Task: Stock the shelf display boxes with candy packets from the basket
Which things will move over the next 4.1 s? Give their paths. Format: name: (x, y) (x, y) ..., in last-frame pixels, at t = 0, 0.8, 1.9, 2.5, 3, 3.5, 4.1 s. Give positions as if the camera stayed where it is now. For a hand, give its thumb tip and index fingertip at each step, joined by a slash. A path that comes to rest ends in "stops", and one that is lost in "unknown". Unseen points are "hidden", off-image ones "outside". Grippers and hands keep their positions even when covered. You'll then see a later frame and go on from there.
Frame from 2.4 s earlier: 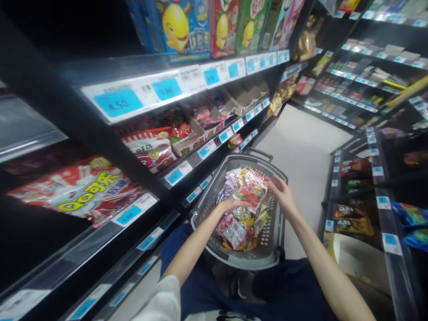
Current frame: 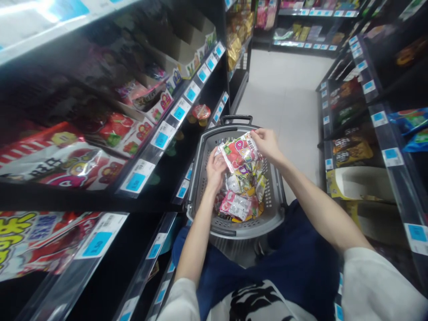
left hand: (230, 163)/(218, 148) (225, 158)/(225, 160) (227, 160)/(219, 158) (229, 160)/(222, 159) stops
right hand: (251, 132)/(250, 139) (243, 136)/(244, 140) (244, 139)/(247, 147) (246, 140)/(248, 147) (249, 138)/(250, 144) (245, 139)/(249, 149) (248, 140)/(248, 143)

